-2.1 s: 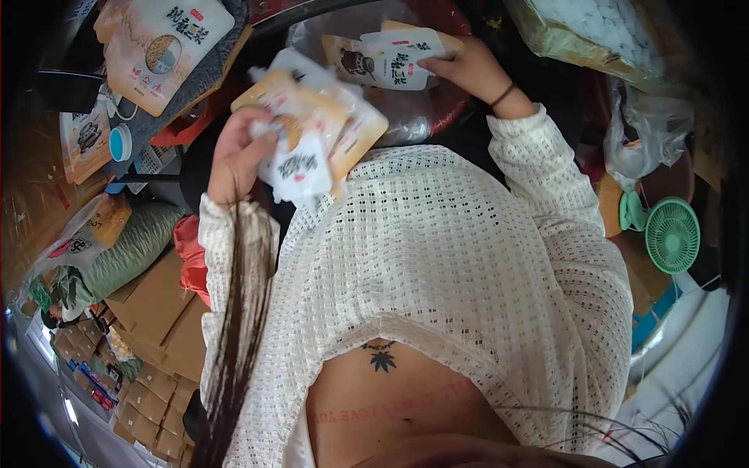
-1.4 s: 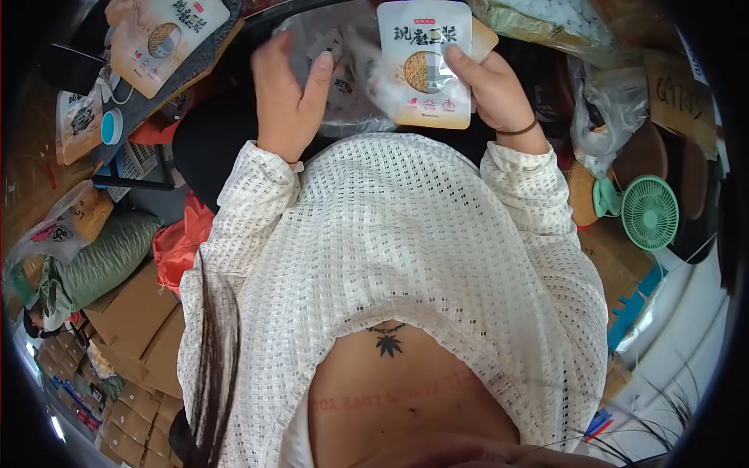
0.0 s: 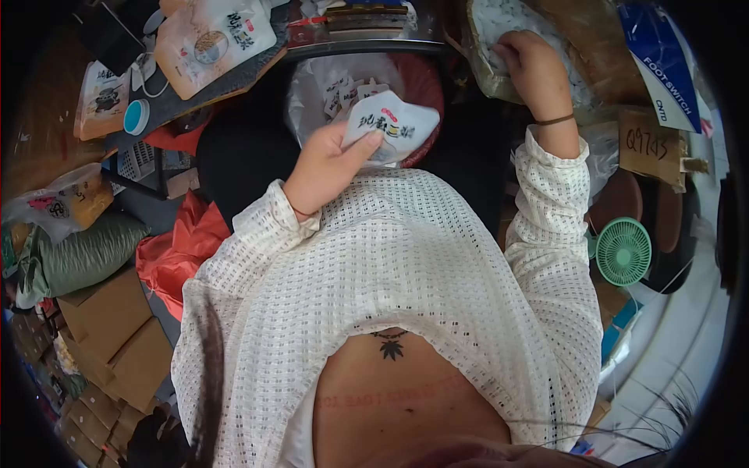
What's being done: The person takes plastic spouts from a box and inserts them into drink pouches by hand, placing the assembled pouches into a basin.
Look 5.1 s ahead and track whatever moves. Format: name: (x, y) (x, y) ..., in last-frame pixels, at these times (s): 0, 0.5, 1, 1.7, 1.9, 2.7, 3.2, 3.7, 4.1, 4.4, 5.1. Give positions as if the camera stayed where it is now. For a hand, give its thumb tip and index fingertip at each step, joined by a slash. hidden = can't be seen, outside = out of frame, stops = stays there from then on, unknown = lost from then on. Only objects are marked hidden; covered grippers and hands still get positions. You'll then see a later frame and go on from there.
soy milk pouch: (391, 129) (392, 124) (401, 125) (393, 110) (368, 62) (363, 60) hidden hidden hidden hidden hidden
soy milk pouch: hidden hidden hidden hidden hidden (296, 69) (379, 113) (385, 101) (406, 110) (415, 117) (357, 60)
white plastic spout: hidden (501, 52) (440, 80) (405, 43) hidden hidden hidden hidden hidden hidden hidden
white plastic spout: hidden hidden hidden hidden hidden (404, 58) (437, 33) (411, 92) (430, 63) (437, 69) hidden
left hand: (382, 137)/(388, 138) (387, 125)/(394, 127) (401, 126)/(407, 129) (398, 120)/(409, 112) (375, 63)/(388, 56) (314, 86)/(314, 80) (400, 122)/(409, 118) (400, 108)/(409, 109) (407, 118)/(411, 121) (420, 124)/(424, 131) (369, 52)/(381, 46)
right hand: (498, 43)/(503, 39) (501, 47)/(502, 40) (447, 71)/(439, 68) (490, 33)/(487, 15) (482, 35)/(482, 16) (412, 62)/(399, 46) (445, 37)/(435, 25) (405, 102)/(411, 81) (436, 60)/(432, 49) (446, 59)/(443, 55) (447, 75)/(437, 57)

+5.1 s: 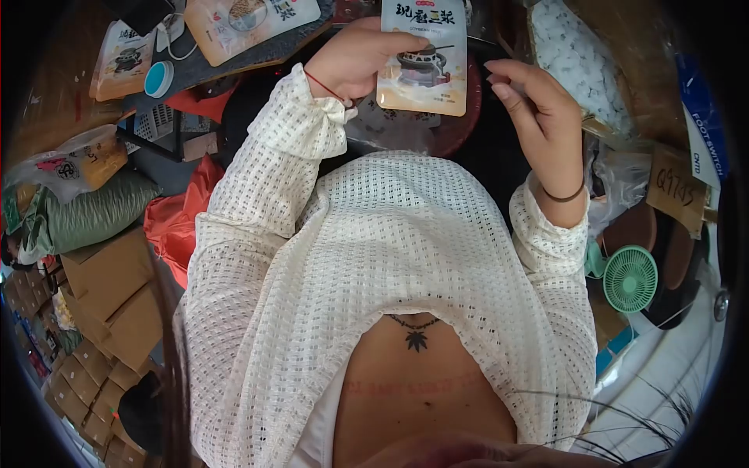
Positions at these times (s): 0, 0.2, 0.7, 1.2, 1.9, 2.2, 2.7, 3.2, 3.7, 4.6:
soy milk pouch: hidden hidden (407, 65) (457, 115) (425, 53) (425, 53) (425, 53) hidden hidden hidden
soy milk pouch: hidden hidden hidden hidden hidden (323, 29) (449, 116) (419, 57) (418, 58) hidden
soy milk pouch: hidden hidden hidden hidden hidden hidden hidden hidden (344, 43) (424, 55)
white plastic spout: (499, 80) (525, 79) (451, 38) (484, 55) hidden hidden hidden hidden hidden hidden
white plastic spout: hidden hidden hidden hidden hidden hidden hidden (516, 80) (477, 67) hidden
left hand: (424, 41)/(435, 36) (314, 7)/outside (402, 89)/(393, 86) (459, 114)/(460, 117) (371, 10)/outside (312, 51)/(307, 34) (442, 107)/(449, 109) (418, 34)/(433, 32) (338, 62)/(338, 53) (419, 34)/(429, 27)
right hand: (505, 83)/(498, 62) (525, 81)/(518, 62) (469, 41)/(457, 31) (491, 54)/(488, 44) (554, 46)/(556, 31) (569, 43)/(573, 29) (489, 57)/(482, 48) (507, 82)/(499, 69) (482, 68)/(474, 51) (548, 51)/(551, 37)

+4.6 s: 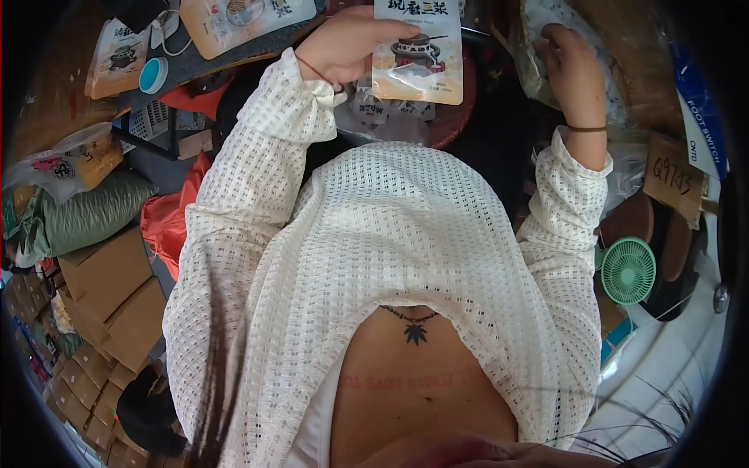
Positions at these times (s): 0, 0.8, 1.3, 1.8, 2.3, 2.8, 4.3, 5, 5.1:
soy milk pouch: (418, 44) (419, 26) hidden hidden hidden hidden hidden hidden hidden
soy milk pouch: hidden (424, 65) (457, 118) (426, 48) (426, 48) hidden hidden hidden hidden
soy milk pouch: hidden hidden hidden hidden (380, 48) (455, 109) hidden hidden hidden
soy milk pouch: hidden hidden hidden hidden hidden hidden (437, 102) (415, 46) (415, 46)
soy milk pouch: hidden hidden hidden hidden hidden hidden hidden (311, 37) (324, 28)
white plastic spout: hidden (516, 42) (481, 48) hidden hidden hidden hidden hidden hidden
white plastic spout: hidden hidden hidden hidden hidden hidden hidden (564, 32) (513, 30)
left hand: (413, 24)/(422, 18) (402, 81)/(397, 77) (448, 118)/(457, 115) outside (372, 63)/(372, 55) (454, 110)/(462, 104) (436, 103)/(447, 102) (296, 46)/(301, 24) (315, 50)/(321, 37)
right hand: (542, 41)/(545, 28) (508, 54)/(512, 31) (517, 47)/(517, 19) (559, 37)/(560, 25) (493, 42)/(489, 34) (523, 25)/(524, 11) (526, 22)/(527, 7) (564, 35)/(563, 25) (526, 37)/(517, 22)

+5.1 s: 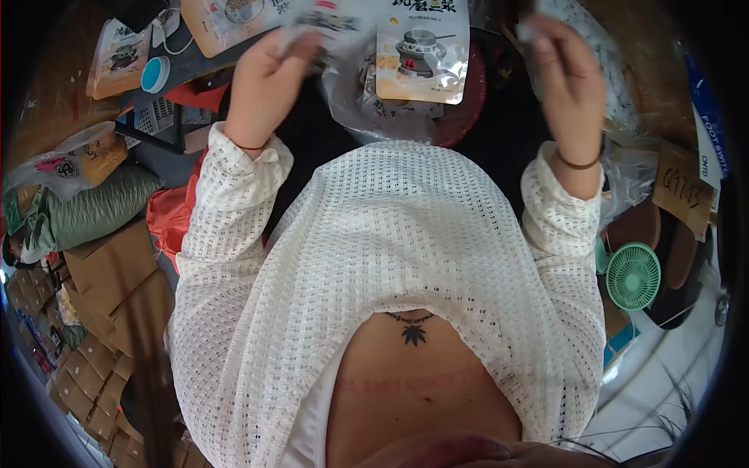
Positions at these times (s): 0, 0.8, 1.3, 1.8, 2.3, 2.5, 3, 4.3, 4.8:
soy milk pouch: (328, 26) (426, 44) (425, 45) (425, 45) hidden hidden hidden hidden hidden
soy milk pouch: hidden hidden (324, 39) (442, 72) (461, 127) (441, 106) (425, 44) hidden hidden
soy milk pouch: hidden hidden hidden hidden hidden hidden hidden (461, 124) (424, 50)
white plastic spout: hidden hidden hidden (511, 45) (496, 62) (462, 33) hidden hidden hidden
left hand: (318, 49)/(325, 35) (426, 35)/(440, 32) (298, 51)/(312, 25) (421, 91)/(421, 82) (463, 128)/(472, 123) (441, 106)/(451, 97) outside (454, 121)/(463, 118) (370, 4)/outside
right hand: (539, 39)/(530, 23) (561, 42)/(565, 28) (564, 50)/(563, 36) (515, 58)/(511, 39) (512, 62)/(491, 37) (588, 62)/(601, 41) (581, 45)/(582, 31) (553, 56)/(537, 22) (539, 57)/(534, 45)

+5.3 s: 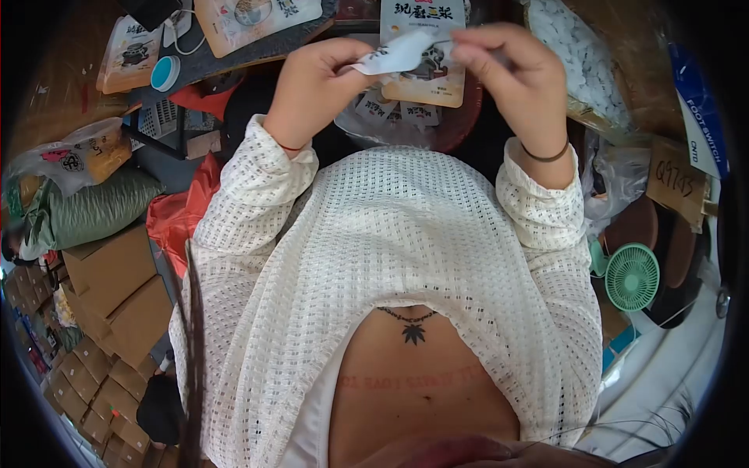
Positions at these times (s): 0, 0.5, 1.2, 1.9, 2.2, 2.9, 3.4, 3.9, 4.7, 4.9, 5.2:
soy milk pouch: (392, 55) (451, 98) (419, 48) (422, 48) (427, 72) (467, 119) (451, 133) (451, 138) stops
white plastic spout: (447, 49) (488, 45) hidden hidden (431, 2) (500, 45) (484, 60) (491, 70) (486, 80) (485, 79) (473, 64)
white plastic spout: hidden hidden (513, 62) (539, 64) (550, 65) (556, 86) (560, 106) (514, 132) (503, 136) (504, 133) (529, 138)
left hand: (378, 75)/(380, 63) (448, 91)/(449, 94) (415, 28)/(429, 27) (408, 43)/(421, 37) (412, 80)/(420, 69) (430, 156)/(446, 132) (434, 132)/(451, 97) (443, 155)/(459, 109) (442, 155)/(460, 122) (441, 154)/(459, 120) (439, 141)/(453, 106)
right hand: (462, 51)/(457, 39) (496, 40)/(495, 33) (498, 64)/(496, 58) (561, 49)/(558, 41) (547, 65)/(545, 55) (503, 130)/(489, 102) (575, 94)/(558, 87) (480, 122)/(497, 92) (464, 118)/(490, 113) (466, 119)/(494, 111) (496, 119)/(518, 102)

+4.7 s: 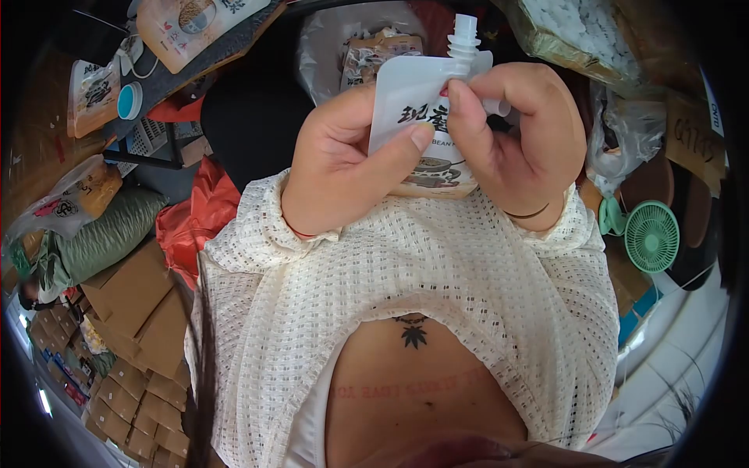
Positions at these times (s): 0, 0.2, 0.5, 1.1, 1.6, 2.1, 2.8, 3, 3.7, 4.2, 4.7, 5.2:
soy milk pouch: (427, 126) (427, 125) (429, 119) (368, 67) hidden hidden hidden hidden hidden hidden hidden hidden
soy milk pouch: hidden hidden hidden (293, 7) (367, 35) (427, 87) (429, 58) (445, 77) (428, 80) (386, 16) (386, 16) hidden
soy milk pouch: hidden hidden hidden hidden hidden hidden hidden hidden hidden hidden (333, 18) (435, 80)
stack of soy milk pouches: (195, 18) (195, 18) (195, 18) (198, 28) (195, 37) stops
white plastic spout: (463, 36) (462, 35) (443, 18) hidden hidden hidden hidden hidden hidden hidden hidden hidden
white plastic spout: (496, 106) (497, 102) (530, 106) (470, 37) outside outside (475, 3) (478, 30) outside hidden hidden hidden
white plastic spout: hidden hidden hidden hidden hidden hidden hidden hidden hidden hidden (431, 24) outside
left hand: (422, 139)/(439, 93) (420, 138)/(438, 92) (416, 122)/(428, 74) (282, 46)/(288, 4) (369, 55)/(369, 53) (436, 73)/(452, 69) (427, 72)/(423, 65) (434, 81)/(438, 75) (431, 83)/(444, 72) outside (324, 42)/(324, 34) (422, 70)/(429, 72)
right hand: (441, 89)/(474, 79) (445, 90)/(478, 76) (484, 85)/(509, 60) (480, 30)/(480, 24) outside (476, 6)/outside (496, 12)/outside (497, 21)/(487, 18) outside outside (445, 6)/outside outside

